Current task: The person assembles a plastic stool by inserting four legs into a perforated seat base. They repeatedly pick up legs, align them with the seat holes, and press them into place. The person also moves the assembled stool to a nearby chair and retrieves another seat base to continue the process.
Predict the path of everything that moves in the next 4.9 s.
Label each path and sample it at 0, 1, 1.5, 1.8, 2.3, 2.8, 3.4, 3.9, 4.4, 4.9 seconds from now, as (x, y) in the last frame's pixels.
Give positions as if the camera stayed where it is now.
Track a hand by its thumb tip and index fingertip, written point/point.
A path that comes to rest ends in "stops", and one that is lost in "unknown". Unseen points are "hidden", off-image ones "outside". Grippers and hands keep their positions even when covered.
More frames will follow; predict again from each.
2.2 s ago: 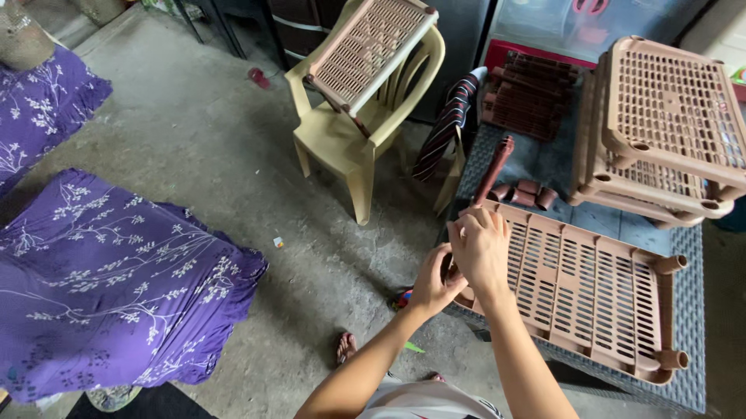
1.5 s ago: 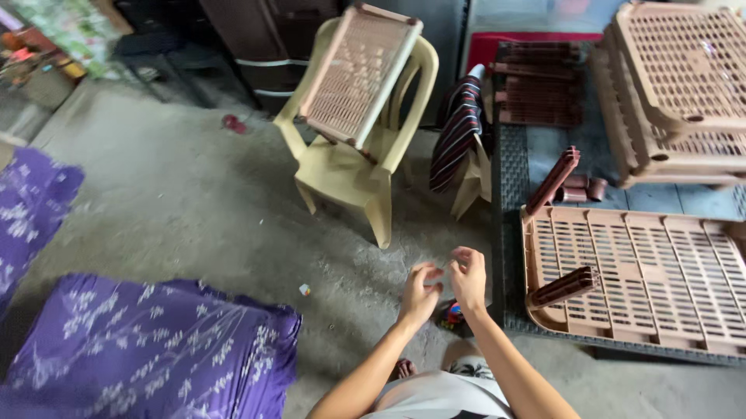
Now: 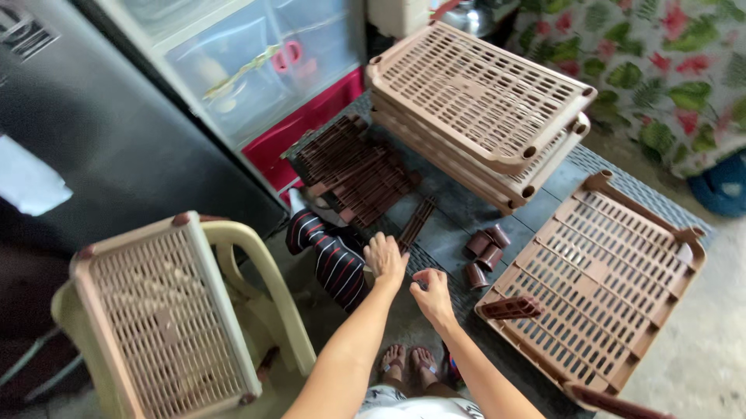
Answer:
tan perforated seat base: (592, 279) (592, 279) (592, 279) (592, 279) (592, 279) (565, 272) (566, 279) (586, 271) stops
maroon plastic leg: (416, 223) (668, 393) outside outside outside (744, 153) (684, 112) (665, 115) (665, 107) (660, 114)
left hand: (406, 255)/(391, 243) outside outside outside (660, 252)/(661, 251) (631, 217)/(612, 213) (597, 186)/(591, 186) (608, 160)/(593, 165) (597, 154)/(591, 165) (600, 158)/(596, 167)
right hand: (414, 286)/(418, 277) outside/(638, 406) outside outside outside outside (683, 92)/(684, 98) (657, 96)/(655, 104) (657, 104)/(652, 107) (653, 94)/(635, 114)

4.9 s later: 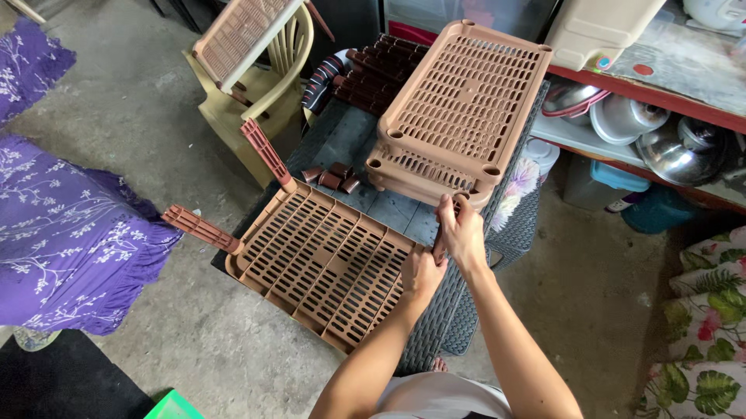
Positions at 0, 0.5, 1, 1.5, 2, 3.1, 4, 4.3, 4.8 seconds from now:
left hand: (446, 260)/(434, 257) (449, 259)/(436, 256) (445, 259)/(434, 252) (448, 260)/(438, 255) (448, 260)/(435, 259) (441, 261)/(436, 249) (447, 259)/(437, 249) (443, 256)/(435, 252) (447, 262)/(424, 232)
right hand: (444, 195)/(443, 212) (451, 198)/(446, 215) (460, 205)/(447, 230) (454, 202)/(445, 226) (450, 197)/(445, 222) (450, 182)/(448, 206) (445, 192)/(442, 215) (456, 195)/(454, 210) (445, 194)/(444, 218)

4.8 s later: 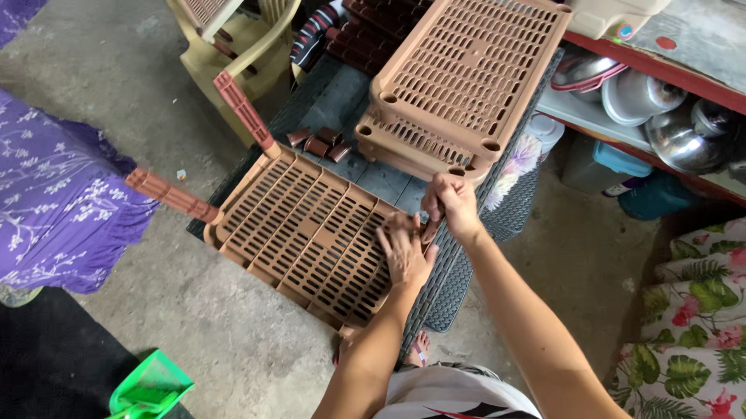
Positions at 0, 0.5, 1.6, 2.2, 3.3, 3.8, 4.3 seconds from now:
left hand: (436, 245)/(414, 213) (435, 242)/(415, 209) (423, 256)/(411, 215) (241, 274)/(236, 253) (167, 150)/(165, 124) (229, 99)/(239, 84) (330, 79)/(343, 64)
right hand: (439, 178)/(436, 203) (422, 192)/(427, 198) (428, 187)/(436, 190) (216, 274)/(215, 253) (179, 138)/(185, 127) (232, 101)/(238, 96) (301, 91)/(308, 89)

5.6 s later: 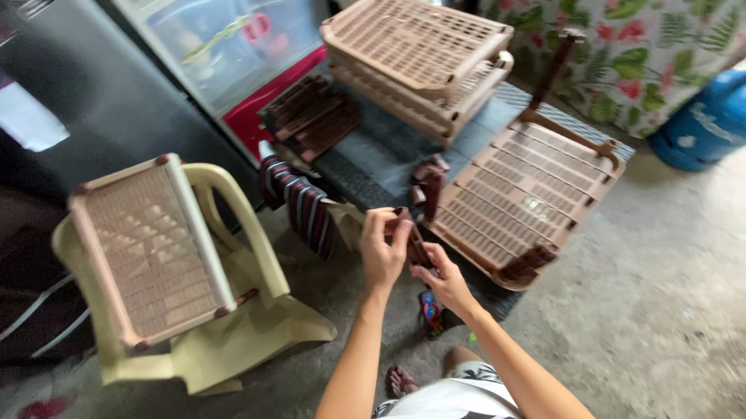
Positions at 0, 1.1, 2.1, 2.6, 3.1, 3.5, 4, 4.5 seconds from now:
tan perforated seat base: (527, 204) (527, 204) (522, 182) (526, 172) (527, 171) (528, 171) (522, 173) (514, 182)
maroon plastic leg: (414, 242) (745, 171) (647, 99) (631, 101) (627, 100) (622, 103) (636, 94) (641, 95)
left hand: (406, 219)/(398, 217) (577, 193)/(574, 199) (614, 166)/(592, 134) (617, 159)/(586, 125) (615, 158)/(591, 122) (619, 154)/(598, 122) (614, 130)/(591, 124) (600, 148)/(582, 137)
right hand: (413, 265)/(414, 247) outside (631, 90)/(639, 96) (620, 88)/(623, 96) (615, 90)/(620, 96) (610, 94)/(611, 97) (625, 84)/(630, 86) (626, 84)/(633, 89)

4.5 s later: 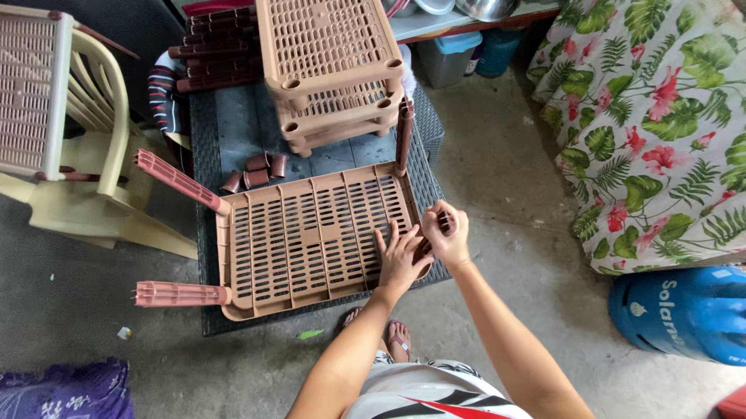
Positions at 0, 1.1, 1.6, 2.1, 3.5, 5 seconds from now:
tan perforated seat base: (319, 236) (306, 247) (121, 277) outside outside outside
maroon plastic leg: (178, 179) (178, 179) (113, 220) hidden hidden hidden
maroon plastic leg: (181, 294) (181, 294) (38, 296) hidden hidden hidden
maroon plastic leg: (403, 136) (403, 136) (222, 80) hidden hidden hidden
maroon plastic leg: (435, 233) (442, 220) (228, 115) outside hidden hidden
left hand: (429, 262)/(419, 239) (338, 287)/(345, 262) (179, 279)/(179, 260) outside outside outside
right hand: (425, 211)/(430, 221) (415, 263)/(420, 255) (301, 236)/(280, 219) (191, 281)/(215, 305) outside outside

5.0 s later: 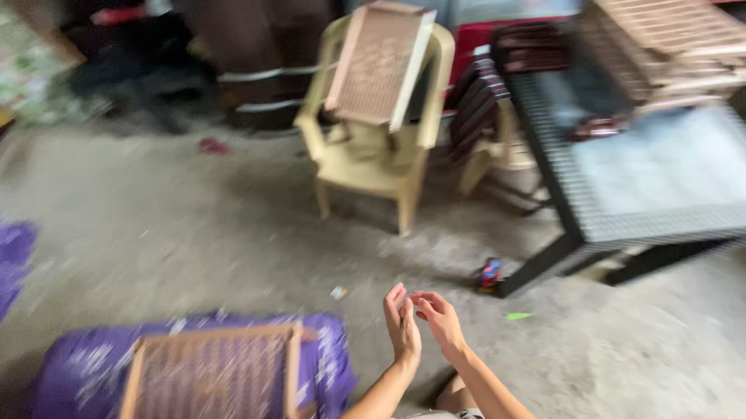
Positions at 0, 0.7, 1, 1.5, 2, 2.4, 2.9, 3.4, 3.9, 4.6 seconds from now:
tan perforated seat base: (682, 23) (682, 23) (682, 23) (682, 23) (641, 38) (660, 34) (672, 52) (647, 154) (670, 192) (649, 185)
left hand: (407, 300)/(399, 287) (588, 255)/(590, 249) (631, 208)/(628, 203) (682, 115)/(672, 119) (671, 60)/(663, 68) (680, 75)/(678, 73) (661, 140)/(661, 139) (580, 87)/(604, 116) (596, 188)/(606, 184) (589, 203)/(580, 191)
right hand: (421, 299)/(414, 295) (621, 272)/(615, 265) (660, 228)/(654, 220) (687, 159)/(679, 154) (705, 132)/(699, 126) (743, 87)/(738, 83) (736, 136)/(741, 128) outside outside outside

